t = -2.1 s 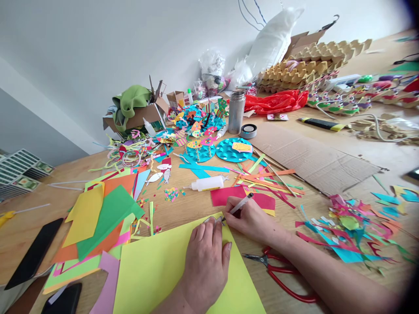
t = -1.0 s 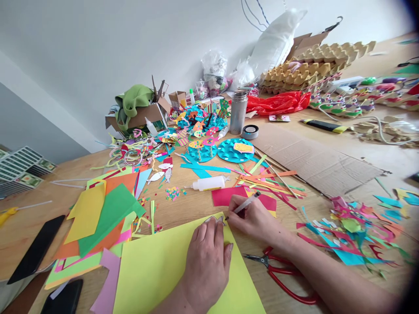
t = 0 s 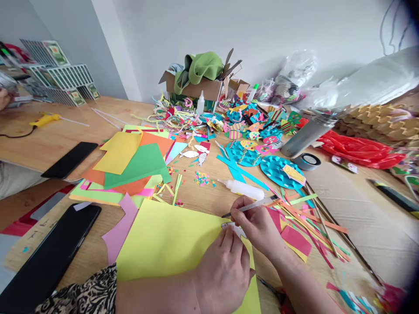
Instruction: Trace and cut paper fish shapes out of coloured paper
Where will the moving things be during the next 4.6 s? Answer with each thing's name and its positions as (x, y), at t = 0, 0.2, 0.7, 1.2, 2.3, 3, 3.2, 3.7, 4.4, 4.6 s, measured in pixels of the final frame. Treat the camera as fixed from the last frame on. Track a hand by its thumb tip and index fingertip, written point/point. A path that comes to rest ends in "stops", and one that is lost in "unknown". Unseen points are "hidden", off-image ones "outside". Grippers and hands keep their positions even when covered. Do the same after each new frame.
clear pen with black tip: (250, 207) (246, 208) (244, 209) (243, 209) (243, 211) stops
right hand: (231, 209)/(233, 214) (229, 212)/(233, 218) (228, 213)/(232, 219) (228, 214)/(232, 220) (228, 216)/(231, 222) stops

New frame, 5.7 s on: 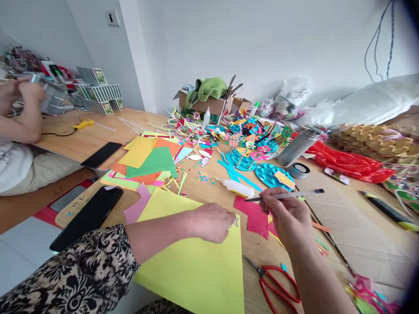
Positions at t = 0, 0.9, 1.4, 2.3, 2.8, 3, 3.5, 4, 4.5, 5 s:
clear pen with black tip: (285, 195) (244, 224) (242, 222) (243, 223) (243, 223) (243, 223) (244, 223) (248, 223) stops
left hand: (226, 229)/(230, 226) (220, 212)/(231, 217) (218, 211)/(231, 218) (221, 213)/(231, 219) (222, 214)/(232, 220) (223, 214)/(232, 220) (224, 216)/(237, 220) (223, 216)/(234, 221) (221, 215)/(235, 221) (225, 218)/(230, 228)
right hand: (263, 194)/(261, 197) (229, 222)/(228, 222) (228, 220)/(227, 221) (230, 221)/(228, 224) (230, 220)/(229, 224) (232, 221)/(229, 224) (235, 223)/(231, 225) (238, 223)/(234, 226) (242, 227)/(238, 228) (242, 229)/(238, 229)

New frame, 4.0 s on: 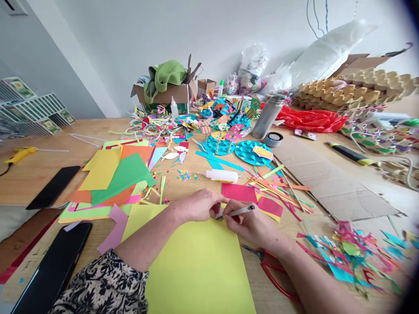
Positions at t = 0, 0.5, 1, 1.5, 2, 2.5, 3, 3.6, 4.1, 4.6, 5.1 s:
clear pen with black tip: (236, 213) (238, 213) (239, 210) (241, 210) (242, 209) (242, 206) (242, 206) (243, 204) stops
left hand: (212, 213)/(224, 214) (209, 212)/(225, 213) (214, 213)/(222, 222) (213, 217)/(222, 225) stops
right hand: (227, 217)/(224, 221) (232, 219)/(228, 221) (233, 220)/(230, 222) (233, 221)/(229, 220) (233, 221)/(231, 219) (233, 221)/(235, 218) (233, 220)/(235, 217) (232, 218)/(235, 216) (231, 217)/(236, 214) (233, 214)/(236, 212) (234, 211)/(236, 211)

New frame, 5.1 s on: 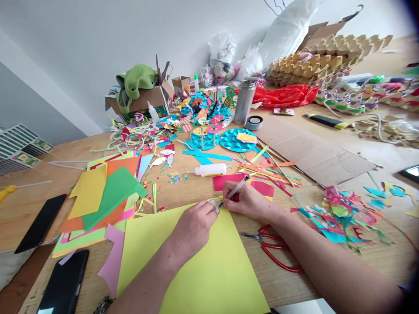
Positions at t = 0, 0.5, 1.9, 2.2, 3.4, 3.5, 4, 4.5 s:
left hand: (210, 215)/(220, 218) (207, 216)/(221, 215) (207, 218)/(222, 215) (208, 216)/(224, 211) stops

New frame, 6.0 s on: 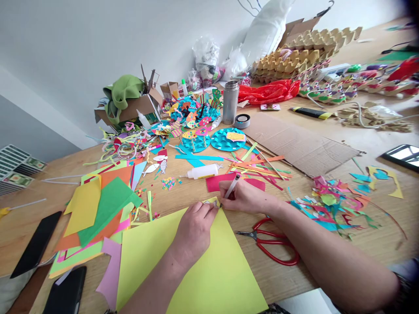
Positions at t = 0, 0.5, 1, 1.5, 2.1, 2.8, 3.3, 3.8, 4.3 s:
clear pen with black tip: (230, 189) (230, 189) (234, 185) (244, 180) (229, 201) (227, 200) (227, 198) stops
left hand: (205, 219)/(221, 210) (205, 219)/(220, 209) (205, 219)/(220, 210) (192, 216)/(208, 204) (199, 215)/(203, 203) (202, 215)/(204, 204) (202, 216)/(205, 204) (201, 217)/(205, 205) (201, 211)/(197, 200)
right hand: (223, 203)/(228, 202) (223, 203)/(227, 202) (224, 198)/(228, 198) (224, 178)/(221, 182) (220, 205)/(211, 203) (217, 198)/(214, 200) (216, 197)/(216, 201) (215, 202)/(216, 198) (213, 199)/(216, 198)

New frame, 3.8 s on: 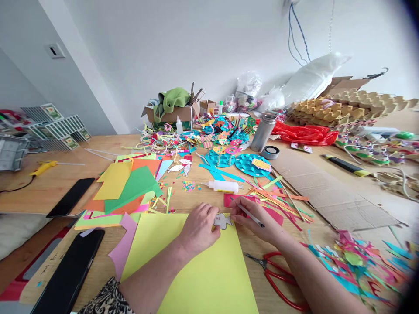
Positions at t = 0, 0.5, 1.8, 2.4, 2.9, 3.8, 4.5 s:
clear pen with black tip: (249, 215) (248, 215) (225, 196) (208, 213) (208, 209) (237, 167) (239, 171)
white paper fish template: (222, 222) (223, 222) (197, 202) (198, 203) (199, 202) hidden (226, 173)
left hand: (214, 226)/(220, 216) (217, 220)/(215, 209) (184, 190)/(189, 193) (185, 190)/(188, 191) (186, 191)/(189, 192) (189, 191)/(191, 193) (194, 194)/(195, 193)
right hand: (233, 216)/(235, 213) (232, 212)/(234, 214) (221, 190)/(215, 188) (203, 205)/(203, 207) (206, 202)/(204, 203) (231, 170)/(232, 164) (232, 171)/(232, 166)

